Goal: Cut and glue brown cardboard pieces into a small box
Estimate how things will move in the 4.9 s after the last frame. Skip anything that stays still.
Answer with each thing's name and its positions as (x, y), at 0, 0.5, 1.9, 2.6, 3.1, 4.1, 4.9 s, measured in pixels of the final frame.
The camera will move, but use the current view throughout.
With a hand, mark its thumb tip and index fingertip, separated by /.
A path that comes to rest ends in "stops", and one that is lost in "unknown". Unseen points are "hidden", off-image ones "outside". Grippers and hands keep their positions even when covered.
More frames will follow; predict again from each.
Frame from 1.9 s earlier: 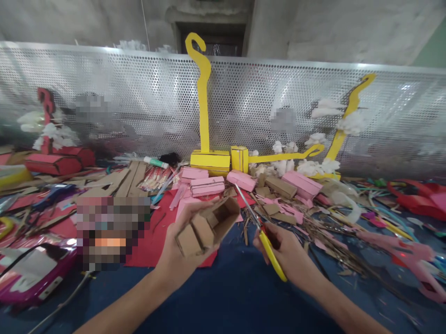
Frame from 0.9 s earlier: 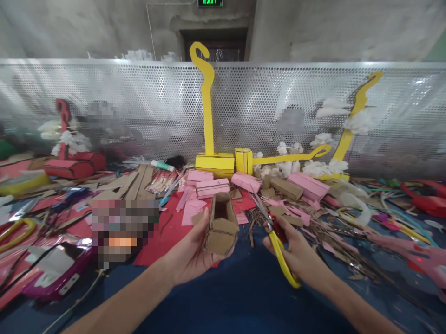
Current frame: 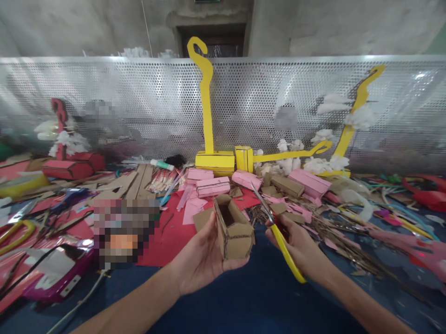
small open brown cardboard box: (233, 228) (225, 244) (218, 254) (220, 259) (229, 255) (216, 218) (219, 224)
scissors with yellow and red handles: (273, 224) (266, 235) (273, 232) (270, 239) (269, 233) (263, 232) (258, 234)
left hand: (217, 212)/(240, 221) (216, 216)/(246, 231) (220, 222)/(251, 235) (221, 227)/(252, 239) (226, 222)/(245, 243) (233, 234)/(219, 206) (235, 239)/(225, 211)
right hand: (265, 235)/(267, 226) (261, 244)/(269, 241) (267, 241)/(272, 233) (261, 250)/(278, 249) (262, 245)/(271, 237) (264, 241)/(268, 229) (266, 236)/(264, 233)

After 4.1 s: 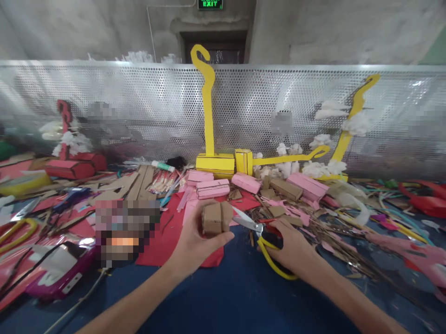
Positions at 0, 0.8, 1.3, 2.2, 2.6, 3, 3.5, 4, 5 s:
small open brown cardboard box: (216, 218) (219, 224) (166, 200) (186, 200) (201, 212) (203, 214) (203, 214) (213, 213) (221, 226)
small flat notched cardboard piece: (206, 219) (206, 219) (206, 219) (234, 201) (284, 194) (265, 213) stops
short narrow cardboard strip: hidden hidden hidden hidden hidden hidden (269, 174) (262, 177) (221, 218)
left hand: (233, 234)/(219, 207) (234, 239)/(224, 212) (159, 184)/(172, 184) (180, 186)/(194, 190) (207, 203)/(204, 198) (210, 206)/(204, 199) (208, 205)/(203, 202) (207, 200)/(217, 206) (225, 220)/(228, 207)
right hand: (263, 243)/(266, 231) (265, 237)/(263, 234) (263, 234)/(259, 232) (244, 205)/(242, 201) (289, 197)/(288, 191) (294, 188)/(293, 187) (267, 169)/(268, 167) (262, 159)/(262, 157) (223, 200)/(225, 193)

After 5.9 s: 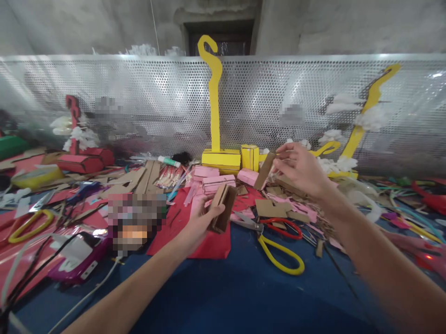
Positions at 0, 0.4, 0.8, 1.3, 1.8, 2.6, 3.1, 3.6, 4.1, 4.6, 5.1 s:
small open brown cardboard box: (222, 208) (213, 200) (212, 202) (216, 204) hidden hidden hidden hidden (206, 211) stops
left hand: (225, 205)/(218, 196) (215, 209)/(212, 194) (205, 203)/(209, 198) (218, 212)/(217, 200) (219, 212)/(219, 201) (248, 194)/(251, 183) (242, 172)/(243, 162) (244, 168)/(246, 158) (223, 161)/(232, 152) (218, 176)/(224, 168) (228, 170)/(235, 162)

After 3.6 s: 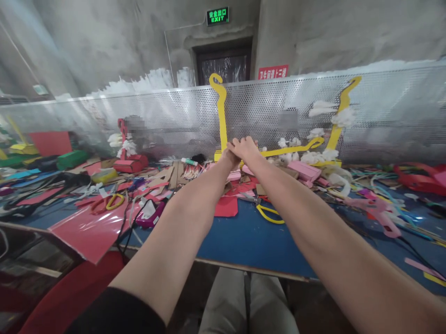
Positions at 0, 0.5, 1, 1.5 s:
left hand: (245, 161)/(246, 154) (230, 156)/(236, 150) (227, 168)/(231, 163) (234, 163)/(239, 157)
right hand: (233, 154)/(232, 146) (225, 153)/(222, 144) (221, 161)/(220, 153) (228, 154)/(228, 146)

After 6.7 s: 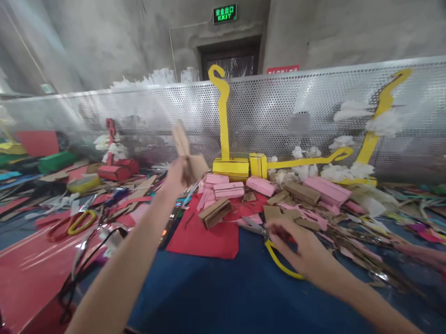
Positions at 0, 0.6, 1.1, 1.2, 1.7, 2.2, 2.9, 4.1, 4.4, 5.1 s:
long brown cardboard sheets: (188, 155) (261, 223) (270, 230) (270, 232) (268, 229) (271, 242) (261, 225) (255, 229) (256, 228) (253, 225)
left hand: (191, 155)/(193, 157) (264, 227)/(260, 220) (264, 233)/(263, 220) (261, 231)/(265, 227) (265, 232)/(265, 225) (274, 245)/(270, 213) (269, 239)/(269, 227) (256, 216)/(256, 218) (252, 217)/(256, 227) (261, 223)/(258, 219)
right hand: (274, 235)/(268, 231) (273, 226)/(273, 233) (278, 223)/(281, 233) (277, 224)/(281, 233) (278, 224)/(279, 231) (277, 230)/(275, 223) (275, 229)/(266, 224) (276, 256)/(261, 237) (276, 261)/(264, 242) (272, 250)/(262, 234)

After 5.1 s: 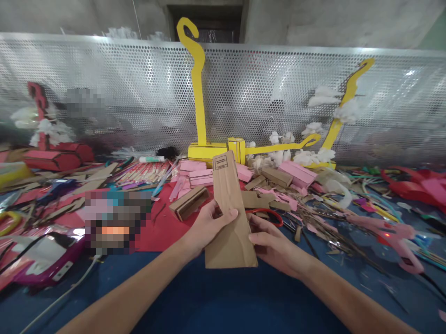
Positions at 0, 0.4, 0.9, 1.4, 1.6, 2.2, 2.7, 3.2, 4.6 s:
long brown cardboard sheets: (229, 212) (227, 211) (236, 206) (239, 202) (234, 198) (235, 189) (237, 189) (237, 189) (241, 186)
left hand: (239, 210)/(235, 206) (239, 209)/(235, 204) (254, 227)/(240, 196) (253, 231)/(245, 209) (252, 227)/(244, 208) (246, 228)/(246, 201) (242, 232)/(245, 199) (239, 236)/(249, 202) (240, 232)/(251, 207)
right hand: (249, 237)/(239, 220) (246, 236)/(234, 225) (238, 248)/(231, 219) (243, 246)/(230, 223) (244, 246)/(231, 222) (242, 242)/(236, 210) (240, 241)/(236, 219) (240, 246)/(232, 223) (241, 237)/(243, 247)

